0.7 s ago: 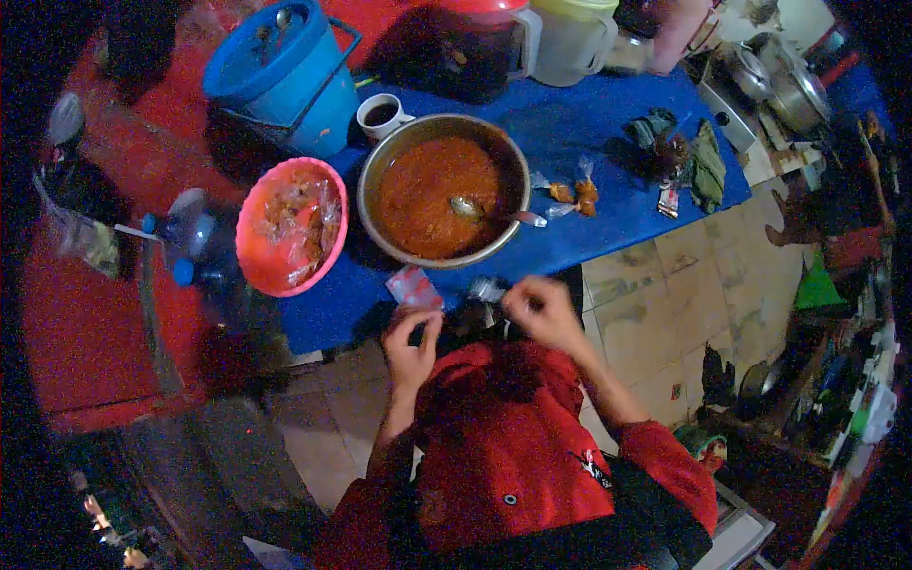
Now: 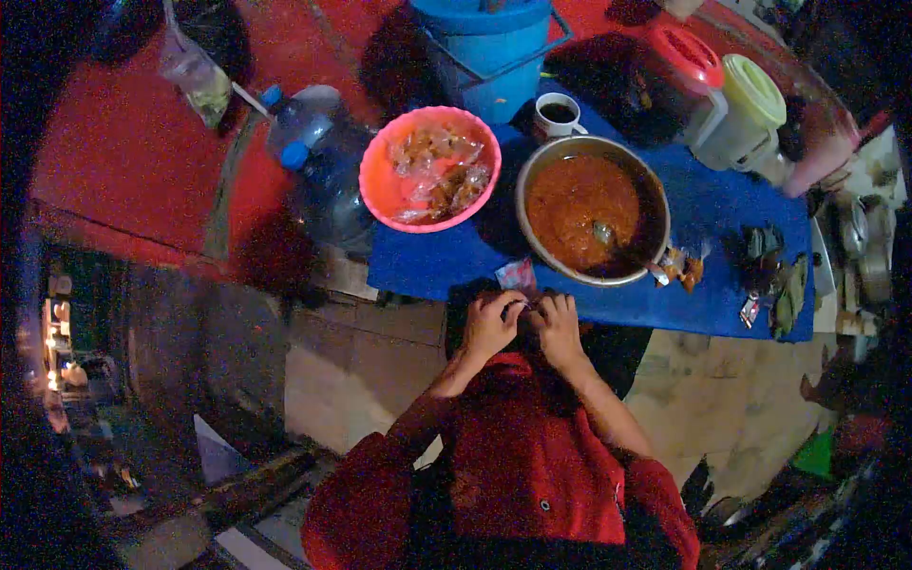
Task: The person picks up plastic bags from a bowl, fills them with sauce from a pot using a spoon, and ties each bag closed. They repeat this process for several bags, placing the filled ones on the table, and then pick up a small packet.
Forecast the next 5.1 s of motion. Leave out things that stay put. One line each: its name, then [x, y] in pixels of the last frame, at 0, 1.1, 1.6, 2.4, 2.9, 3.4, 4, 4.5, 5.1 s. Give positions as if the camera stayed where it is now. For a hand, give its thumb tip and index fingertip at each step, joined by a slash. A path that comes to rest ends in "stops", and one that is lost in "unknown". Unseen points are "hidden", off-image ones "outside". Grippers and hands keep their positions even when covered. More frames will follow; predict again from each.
small clear plastic bag: hidden [548, 343] [524, 345] [542, 338] [530, 357] [530, 346] [552, 332] [522, 278] [523, 264]
metal spoon: [628, 252] [628, 252] [628, 252] [628, 252] [628, 252] [628, 252] [628, 252] [628, 252] [638, 207]
left hand: [522, 301]/[521, 296] [510, 309]/[512, 292] [520, 338]/[516, 329] [510, 351]/[519, 344] [509, 334]/[518, 345] [504, 357]/[522, 324] [549, 343]/[553, 310] [511, 279]/[513, 255] [500, 250]/[529, 227]
right hand: [535, 319]/[532, 305] [562, 310]/[559, 326] [524, 332]/[531, 332] [549, 324]/[558, 330] [547, 340]/[546, 348] [556, 351]/[563, 331] [533, 379]/[548, 345] [662, 268]/[678, 264] [655, 186]/[648, 201]

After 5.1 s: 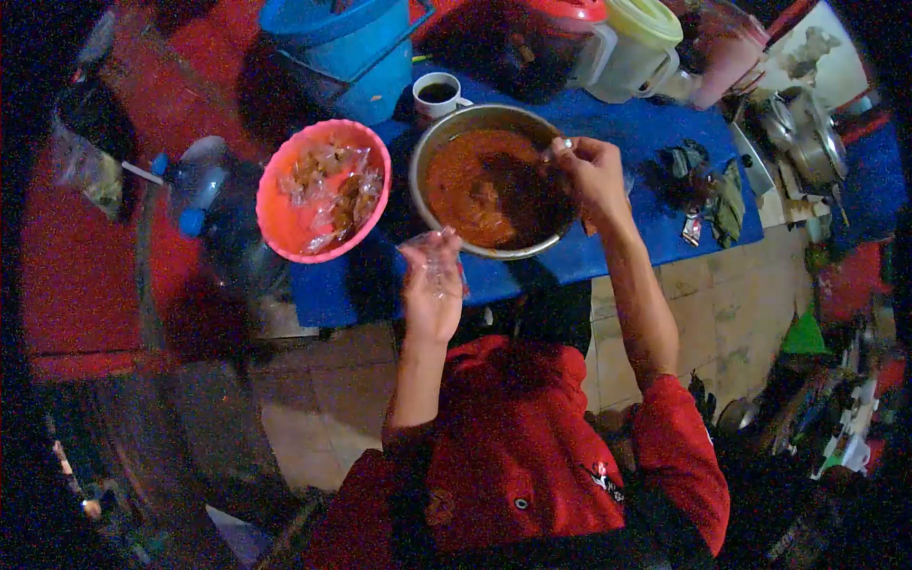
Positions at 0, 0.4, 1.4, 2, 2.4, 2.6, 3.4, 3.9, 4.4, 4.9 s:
small clear plastic bag: [435, 261] [458, 236] [474, 236] [452, 238] [495, 266] [500, 299] [603, 302] [692, 224] [765, 197] [699, 143]
metal spoon: [542, 164] [557, 159] [494, 265] [526, 225] [539, 228] stops
left hand: [406, 254]/[429, 221] [461, 227]/[461, 209] [495, 218]/[475, 192] [447, 245]/[442, 207] [492, 263]/[492, 256] [510, 295]/[509, 286] [581, 315]/[592, 319] [669, 236]/[668, 242] [747, 192]/[753, 243] [716, 150]/[723, 161]
right hand: [553, 137]/[550, 155] [574, 128]/[572, 146] [521, 308]/[521, 298] [567, 211]/[570, 202] [537, 256]/[537, 255] [520, 284]/[526, 270] [638, 271]/[637, 272] [715, 208]/[698, 206] [798, 235]/[780, 235] [706, 216]/[703, 215]

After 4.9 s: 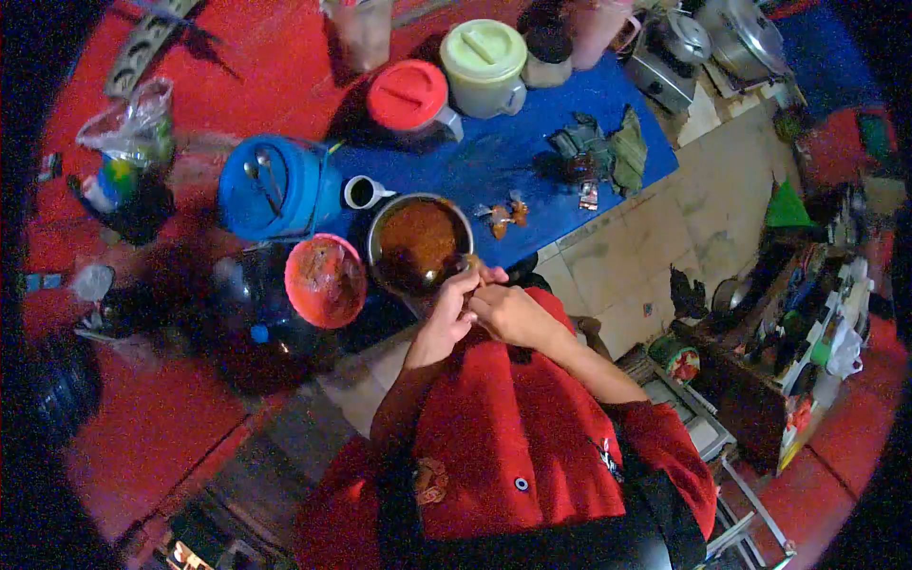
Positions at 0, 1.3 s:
small clear plastic bag: [473, 269] [400, 309]
left hand: [482, 272]/[488, 275] [394, 309]/[393, 301]
right hand: [470, 318]/[477, 309] [386, 311]/[390, 306]

